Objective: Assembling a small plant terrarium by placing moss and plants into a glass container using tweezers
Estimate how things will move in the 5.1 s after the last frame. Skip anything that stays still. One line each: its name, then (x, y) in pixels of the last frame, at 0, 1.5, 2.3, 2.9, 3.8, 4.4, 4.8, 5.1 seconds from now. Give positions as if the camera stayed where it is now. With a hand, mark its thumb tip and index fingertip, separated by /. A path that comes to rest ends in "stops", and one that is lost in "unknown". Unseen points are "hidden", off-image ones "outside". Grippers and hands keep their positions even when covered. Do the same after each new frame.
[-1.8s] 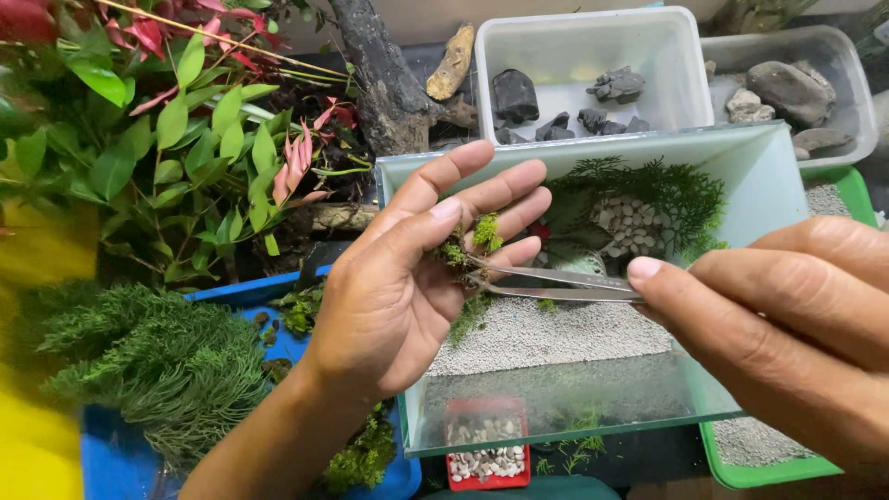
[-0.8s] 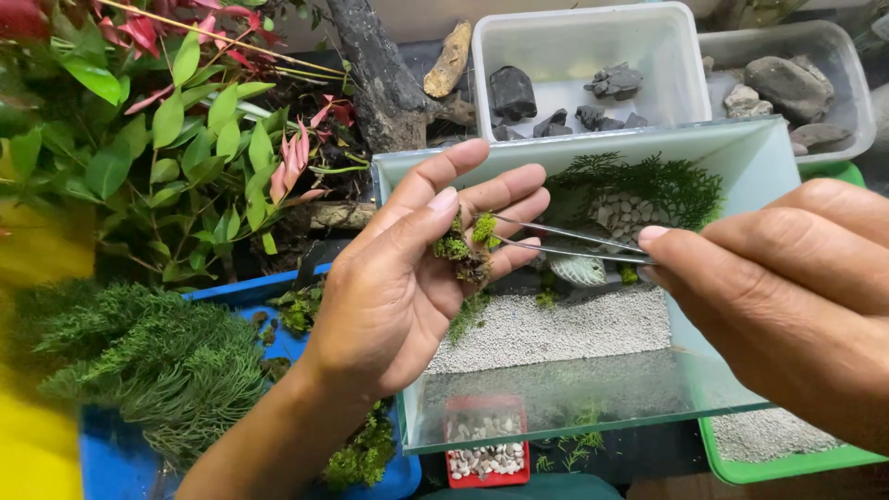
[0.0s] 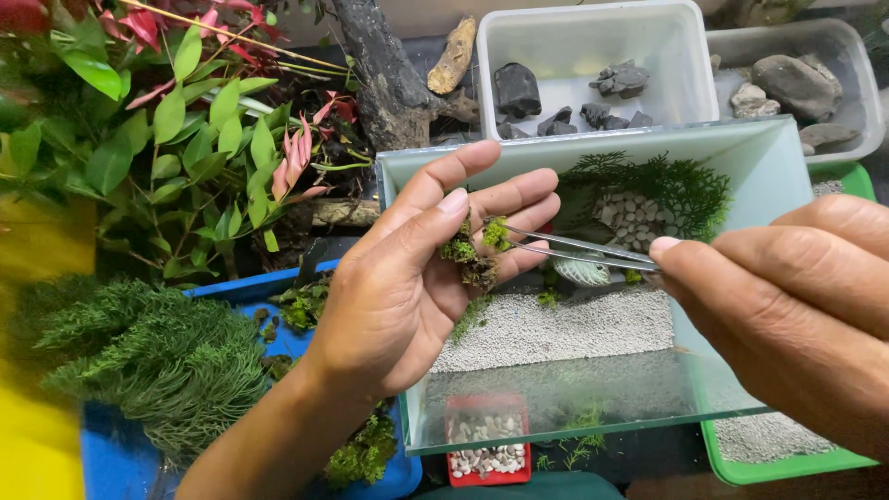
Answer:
metal tweezers: (604, 253) (699, 263) hidden hidden hidden hidden (690, 262) hidden
tiny bright green moss tuft: (496, 233) (648, 255) (634, 268) stops
right hand: (672, 283)/(663, 250) (749, 286)/(760, 308) (726, 279)/(737, 303) (723, 274)/(732, 302) (731, 273)/(739, 303) (736, 275)/(742, 305) (743, 282)/(748, 304) (731, 267)/(739, 302)

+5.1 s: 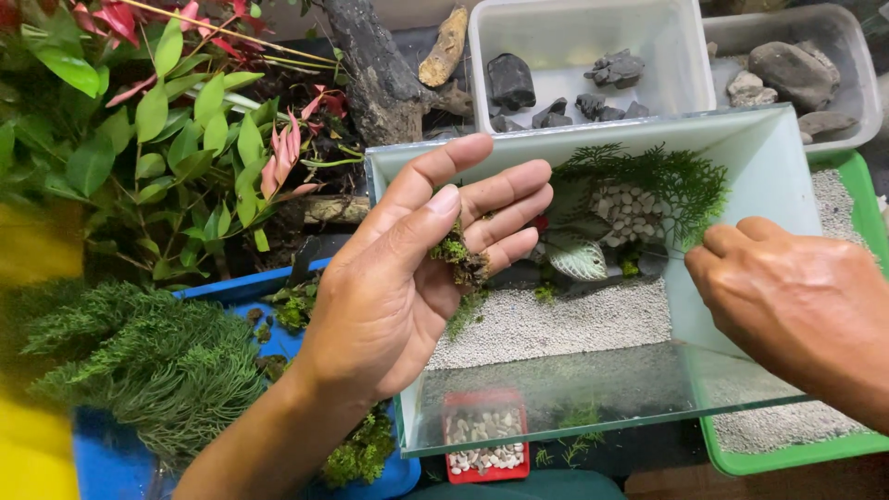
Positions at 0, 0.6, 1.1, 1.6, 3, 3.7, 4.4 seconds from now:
metal tweezers: hidden hidden hidden hidden (580, 310) (604, 247) (579, 287)
small brownish moss clump: (458, 256) (458, 256) (458, 256) (459, 256) (456, 248) (481, 222) (462, 241)
left hand: (445, 194)/(489, 148) (447, 194)/(490, 149) (447, 192)/(490, 148) (447, 193)/(490, 149) (430, 183)/(493, 156) (451, 211)/(491, 157) (452, 206)/(472, 145)
right hand: (728, 260)/(737, 294) (731, 268)/(735, 296) (724, 260)/(734, 295) (726, 261)/(732, 294) (682, 368)/(632, 306) (663, 271)/(659, 243) outside/(632, 281)

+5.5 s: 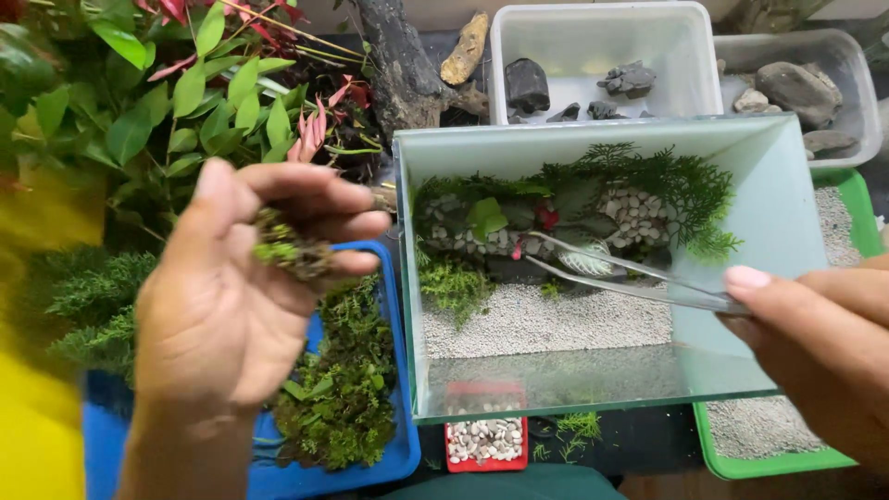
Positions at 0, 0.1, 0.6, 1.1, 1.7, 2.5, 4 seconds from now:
metal tweezers: (660, 283) (693, 272) (667, 268) (634, 265) (624, 262) (621, 265) (609, 269)
small brownish moss clump: (289, 249) (247, 289) hidden hidden hidden hidden hidden
left hand: (214, 170)/(324, 182) (200, 236)/(284, 241) (296, 340)/(289, 324) (328, 301)/(328, 276) (332, 304)/(331, 289) (310, 320)/(291, 287) (292, 421)/(269, 394)
right hand: (744, 317)/(740, 279) (771, 321)/(774, 270) (733, 312)/(729, 262) (694, 294)/(685, 259) (677, 288)/(675, 261) (673, 290)/(669, 263) (661, 292)/(657, 266)

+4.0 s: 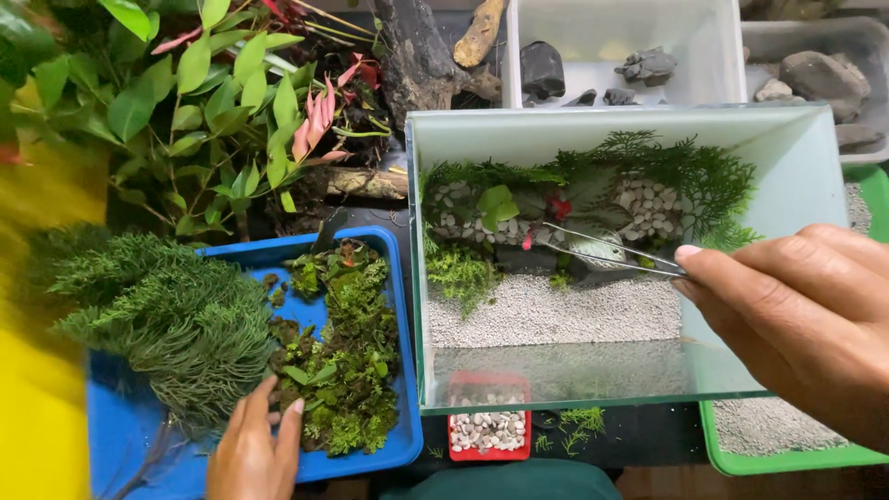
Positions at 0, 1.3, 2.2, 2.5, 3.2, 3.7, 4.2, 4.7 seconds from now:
metal tweezers: (632, 260) (646, 262) (626, 262) (623, 264) (619, 270) (620, 271) (569, 211) (519, 208)
large green moss clump: (320, 415) (323, 410) (252, 424) (279, 387) (279, 352) (261, 335) (409, 183) (607, 154)
left hand: (297, 405)/(274, 378) (341, 408)/(321, 381) (253, 406)/(269, 365) (284, 358)/(291, 315) (298, 332)/(290, 290) (262, 296)/(275, 263) (415, 135)/(441, 77) (672, 80)/(702, 8)
right hand: (686, 284)/(685, 257) (695, 290)/(696, 262) (679, 288)/(681, 260) (673, 288)/(677, 263) (673, 295)/(671, 270) (672, 293)/(675, 269) (658, 260)/(564, 241) (574, 299)/(601, 291)

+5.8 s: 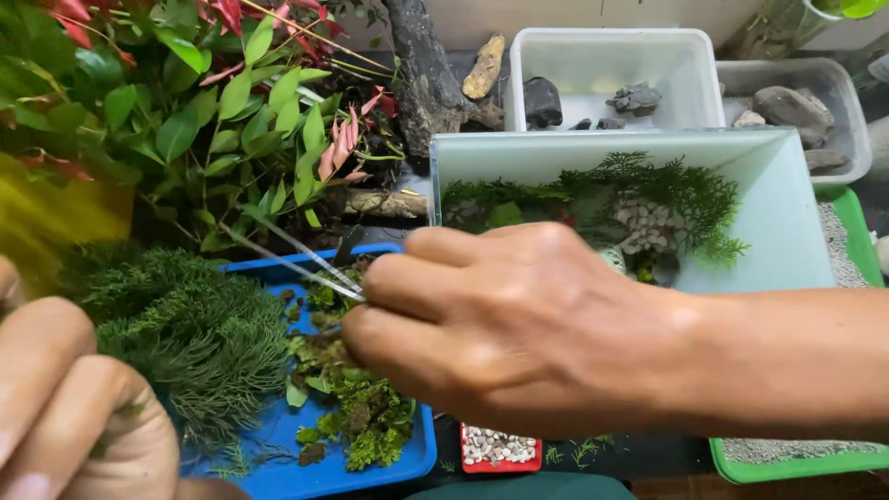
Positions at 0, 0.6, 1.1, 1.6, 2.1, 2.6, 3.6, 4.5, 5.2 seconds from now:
metal tweezers: (313, 268) (564, 180) (687, 243) (699, 237) (687, 236) (711, 252) (710, 251) (704, 252) (690, 240)
large green moss clump: (350, 207) (404, 237) (559, 227) (573, 256) (574, 259) stops
soil-covered moss scrap: (326, 350) (324, 328) (323, 313) stops
left hand: outside (356, 186)/(431, 169) (542, 190)/(579, 166) (569, 249)/(611, 202) (572, 256)/(612, 209) (569, 248)/(615, 209) (588, 227)/(619, 213) (586, 231)/(608, 222) (587, 226)/(601, 220)
right hand: (364, 336)/(395, 334) (575, 288)/(561, 239) (777, 294)/(751, 240) (776, 271)/(741, 223) (742, 259)/(719, 221) (808, 264)/(768, 232) (794, 272)/(761, 234) (794, 265)/(760, 230) (829, 239)/(747, 218)

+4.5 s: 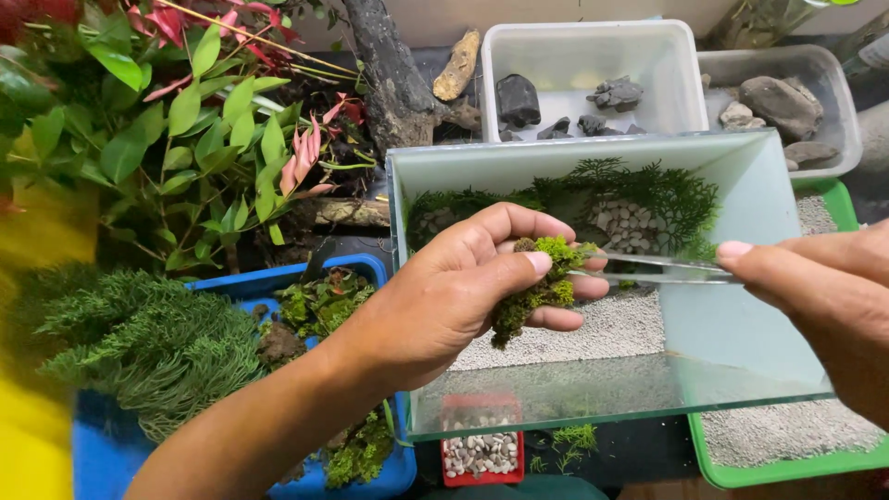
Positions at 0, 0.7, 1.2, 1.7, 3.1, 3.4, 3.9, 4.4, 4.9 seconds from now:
metal tweezers: (674, 269) (656, 260) (665, 273) (645, 259) (717, 290) (686, 285) (655, 270) (633, 264) (636, 264)
large green moss clump: (536, 286) (538, 286) (538, 284) (535, 288) (500, 269) (486, 265) (493, 271) stops
bright green moss sprig: hidden hidden hidden (571, 252) (621, 276) stops
left hand: (546, 254)/(569, 242) (545, 250)/(562, 241) (542, 247)/(561, 240) (545, 249)/(564, 246) (504, 215)/(531, 185) (491, 214)/(516, 182) (502, 226)/(525, 190) stops
right hand: (766, 283)/(729, 248) (800, 259)/(712, 239) (777, 281)/(732, 244) (775, 249)/(694, 234) (819, 360)/(782, 270) (775, 282)/(719, 271) (728, 268)/(697, 266) (702, 266)/(677, 270) (720, 272)/(703, 281)

